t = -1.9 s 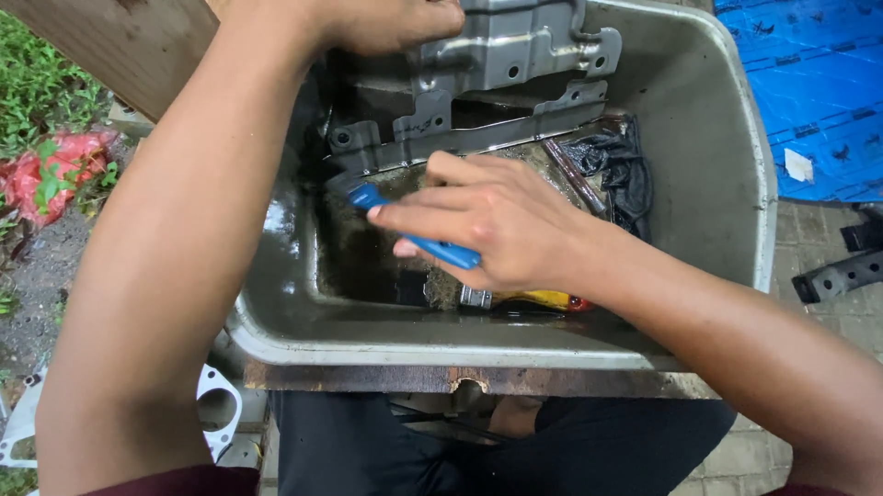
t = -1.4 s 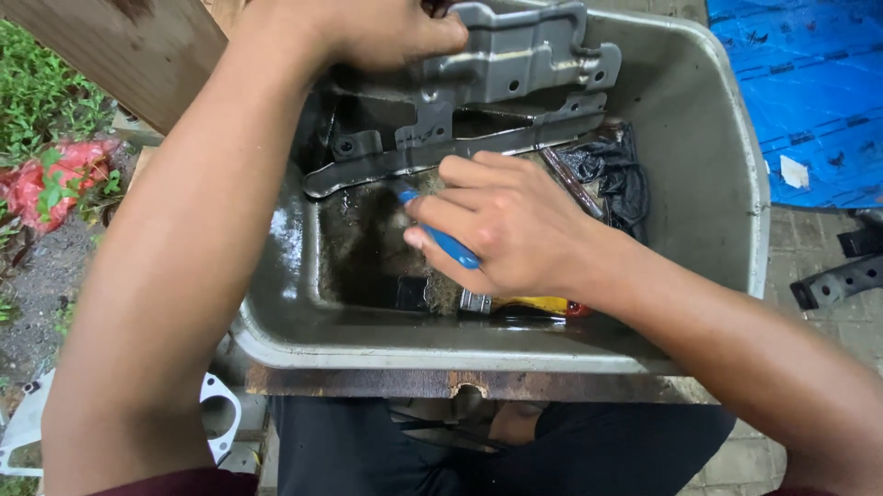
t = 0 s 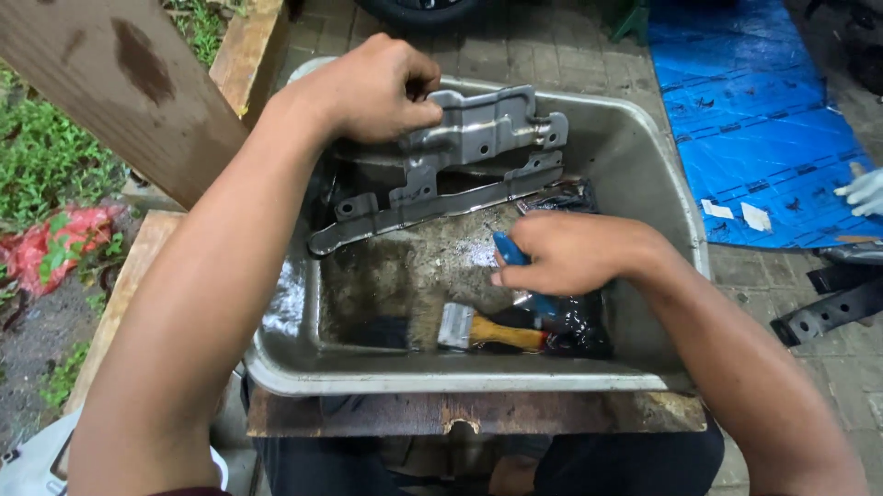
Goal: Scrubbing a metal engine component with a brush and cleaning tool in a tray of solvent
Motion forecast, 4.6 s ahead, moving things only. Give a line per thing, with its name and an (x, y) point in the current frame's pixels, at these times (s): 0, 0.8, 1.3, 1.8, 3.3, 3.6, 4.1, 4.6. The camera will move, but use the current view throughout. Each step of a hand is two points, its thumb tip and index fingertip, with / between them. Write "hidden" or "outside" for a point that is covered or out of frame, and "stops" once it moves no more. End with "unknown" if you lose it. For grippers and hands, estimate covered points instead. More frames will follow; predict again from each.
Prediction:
blue-handled brush: (524, 273) (458, 230) (537, 173) (535, 183) (572, 149) (571, 149) (556, 160) (555, 163)
right hand: (494, 281)/(547, 269) (448, 237)/(436, 226) (522, 165)/(528, 174) (515, 182)/(515, 197) (558, 143)/(564, 156) (557, 142)/(556, 157) (538, 161)/(535, 165) (537, 165)/(536, 175)

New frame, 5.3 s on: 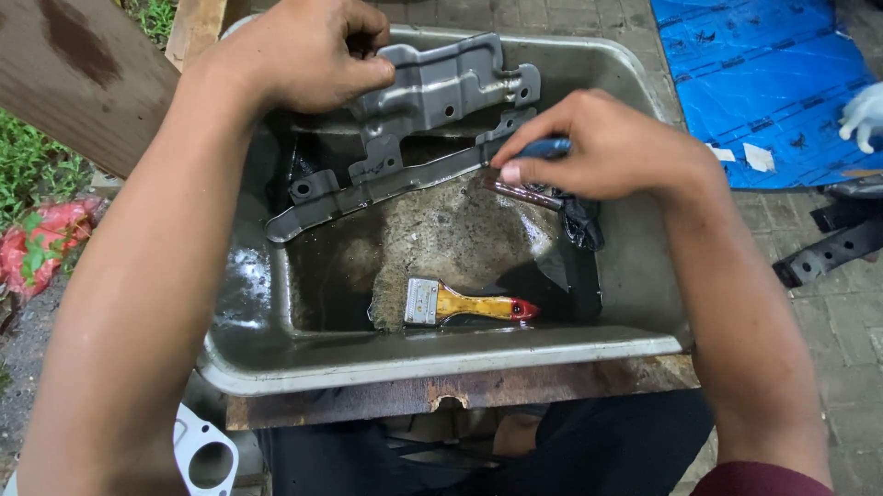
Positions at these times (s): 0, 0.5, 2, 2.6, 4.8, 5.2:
gray stamped metal engine bracket: (407, 116) (406, 119) (407, 117) (405, 116) (527, 110) (439, 121)
blue-handled brush: (524, 154) (530, 145) (557, 110) (554, 112) outside outside
left hand: (379, 68)/(351, 73) (381, 71)/(354, 78) (381, 69)/(347, 72) (381, 71)/(354, 74) (485, 66)/outside (474, 113)/outside
right hand: (505, 179)/(494, 168) (485, 156)/(495, 174) (526, 108)/(541, 122) (524, 109)/(540, 122) outside outside

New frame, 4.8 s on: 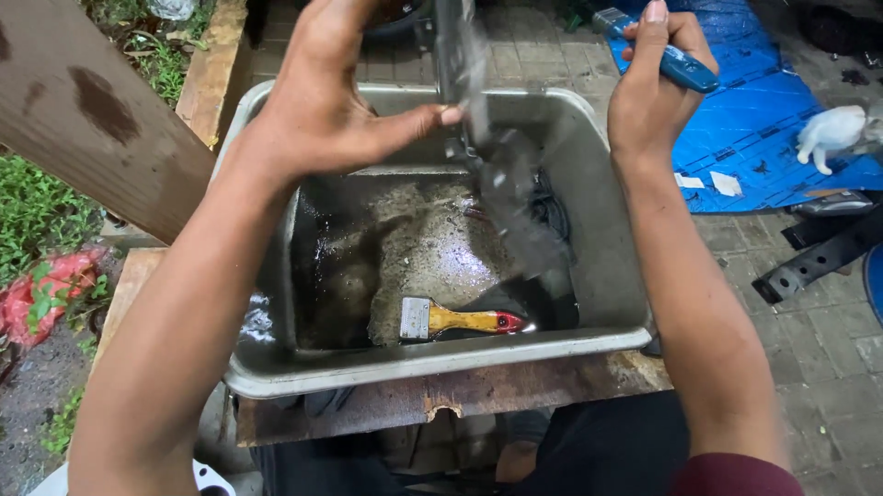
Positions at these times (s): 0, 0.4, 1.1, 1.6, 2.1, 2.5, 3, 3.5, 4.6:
gray stamped metal engine bracket: (483, 145) (417, 156) (418, 164) (414, 168) (391, 178) (389, 157) (377, 154) (375, 163) (387, 158)
blue-handled brush: (654, 51) (641, 50) (559, 122) (514, 136) (488, 156) (506, 132) (517, 220) (422, 206) (355, 273)
left hand: (449, 114)/outside (444, 150)/(467, 52) (412, 137)/(448, 87) (389, 156)/(437, 97) (400, 112)/(391, 98) (380, 125)/(371, 116) (368, 111)/(351, 114) (355, 120)/(337, 123) (355, 125)/(335, 129)
right hand: (657, 13)/(628, 41) (641, 19)/(614, 48) (539, 86)/(530, 127) (487, 121)/(504, 100) (463, 148)/(468, 135) (472, 130)/(485, 125) (496, 231)/(527, 225) (411, 226)/(391, 218) (359, 283)/(339, 260)

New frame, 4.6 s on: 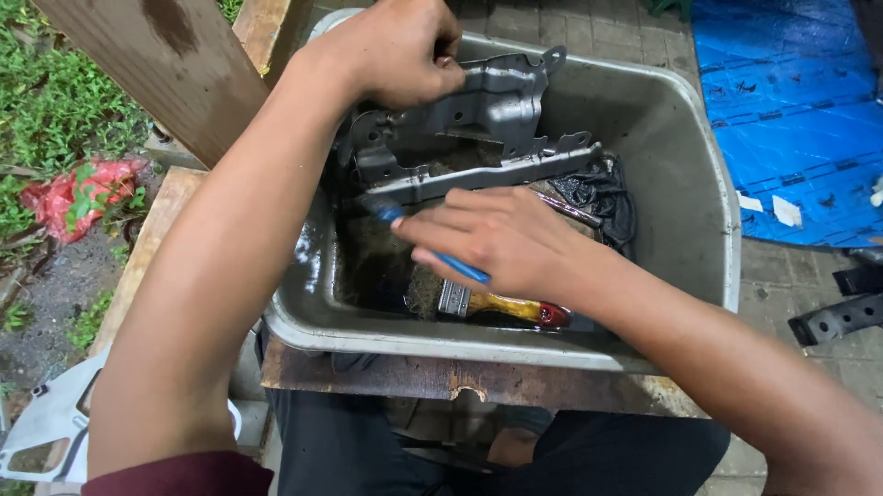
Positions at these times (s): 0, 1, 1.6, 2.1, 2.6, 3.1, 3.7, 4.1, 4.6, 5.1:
blue-handled brush: (418, 236) (415, 238) (433, 233) (452, 226) (431, 184) (432, 209) (429, 181) (419, 194) (417, 196) (400, 220)
right hand: (422, 247)/(403, 219) (421, 250)/(407, 225) (425, 243)/(429, 230) (441, 231)/(447, 224) (434, 211)/(418, 187) (436, 218)/(416, 196) (430, 207)/(414, 186) (418, 222)/(407, 203) (444, 229)/(407, 206) (433, 235)/(396, 221)

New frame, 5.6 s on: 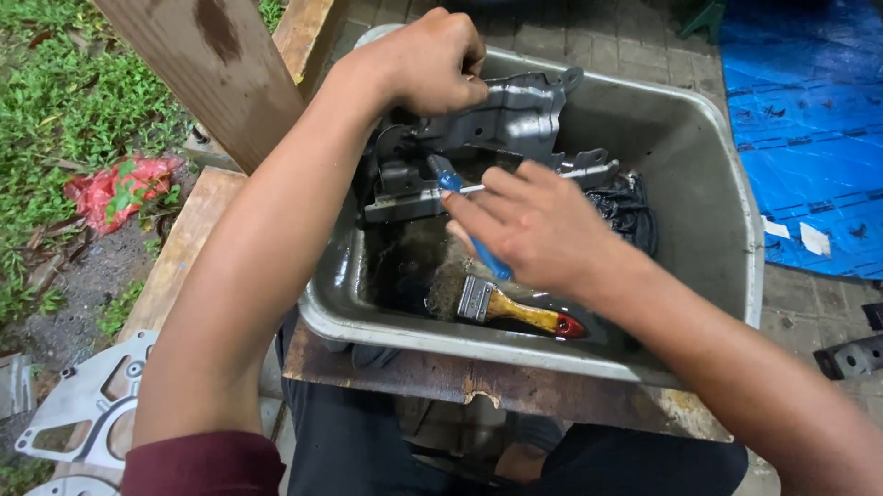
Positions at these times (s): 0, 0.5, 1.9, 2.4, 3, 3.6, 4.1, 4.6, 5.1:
blue-handled brush: (462, 209) (437, 227) (462, 221) (589, 257) (449, 197) (452, 212) (440, 216) (456, 185) (454, 215)
right hand: (449, 238)/(445, 208) (442, 244)/(433, 214) (463, 234)/(451, 213) (564, 259)/(612, 259) (459, 216)/(441, 186) (447, 228)/(439, 204) (447, 235)/(433, 211) (453, 214)/(443, 184) (455, 228)/(439, 202)

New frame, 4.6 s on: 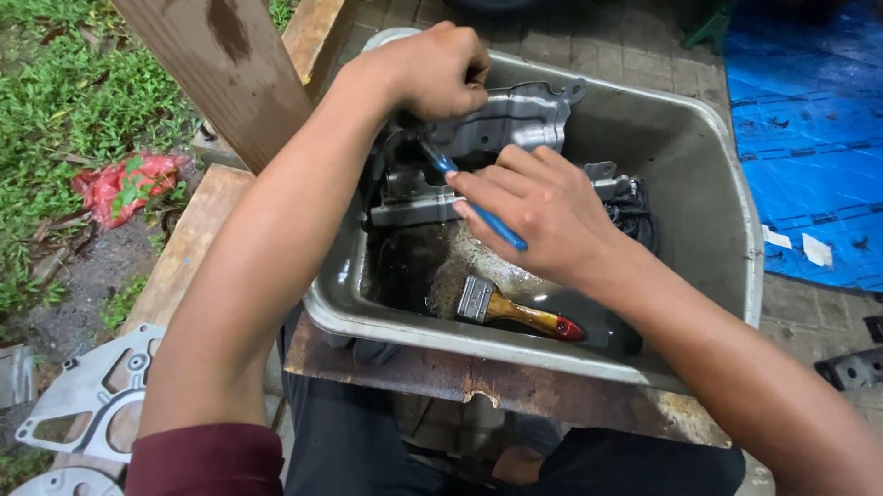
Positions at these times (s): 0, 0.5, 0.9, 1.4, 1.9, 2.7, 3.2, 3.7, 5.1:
gray stamped metal engine bracket: (490, 136) (491, 140) (489, 141) (490, 137) (482, 140) (489, 141) (493, 141) (496, 139) (511, 142)
blue-handled brush: (459, 186) (457, 216) (466, 206) (490, 218) (538, 167) (552, 155) (553, 159) (588, 133) (682, 126)
left hand: (471, 94)/(457, 103) (468, 95)/(450, 103) (468, 95)/(456, 103) (465, 94)/(453, 105) (458, 112)/(453, 104) (460, 121)/(456, 102) (473, 123)/(461, 100) (464, 124)/(455, 103) (466, 124)/(460, 107)
right hand: (455, 214)/(446, 184) (457, 228)/(442, 202) (454, 222)/(444, 197) (482, 230)/(480, 210) (537, 178)/(525, 153) (541, 166)/(535, 149) (537, 169)/(534, 142) (576, 144)/(567, 119) (663, 116)/(643, 115)

